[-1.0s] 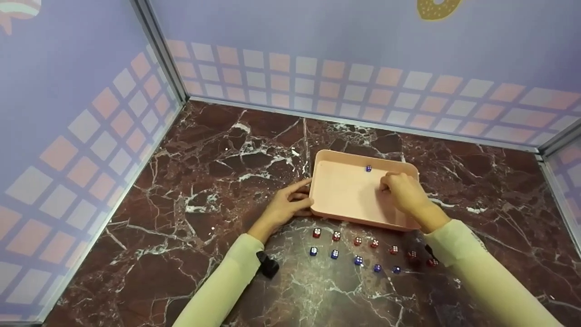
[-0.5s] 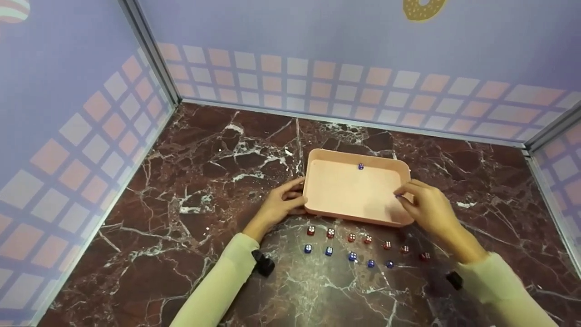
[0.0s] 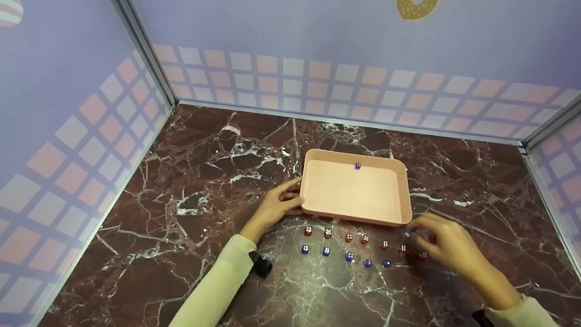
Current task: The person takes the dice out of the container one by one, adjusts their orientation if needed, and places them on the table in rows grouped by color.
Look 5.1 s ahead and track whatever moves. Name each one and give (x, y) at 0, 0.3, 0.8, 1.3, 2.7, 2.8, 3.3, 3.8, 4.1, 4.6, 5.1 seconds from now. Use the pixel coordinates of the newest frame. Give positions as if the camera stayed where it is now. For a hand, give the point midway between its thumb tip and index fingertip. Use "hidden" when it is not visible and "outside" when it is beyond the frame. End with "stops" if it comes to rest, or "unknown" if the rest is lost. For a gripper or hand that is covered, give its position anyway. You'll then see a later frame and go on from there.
blue die: (413, 231) (409, 251) (409, 257) (410, 263) stops
blue die: (357, 165) (357, 165) (357, 165) (357, 165) (357, 165) (357, 165) (358, 166) (360, 171) (363, 175) (367, 183) (398, 198)
right hand: (406, 229) (406, 248) (406, 263) (402, 261) (359, 167) (358, 166) (355, 163) (359, 171) (360, 175) (362, 184) (395, 197)

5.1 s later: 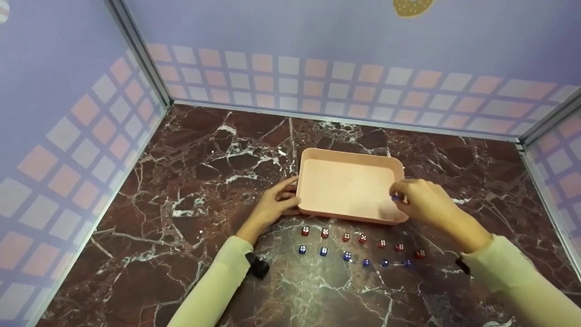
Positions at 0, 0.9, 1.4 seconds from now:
blue die: (395, 197) (415, 241) (427, 268)
right hand: (392, 196) (423, 262) (420, 272)

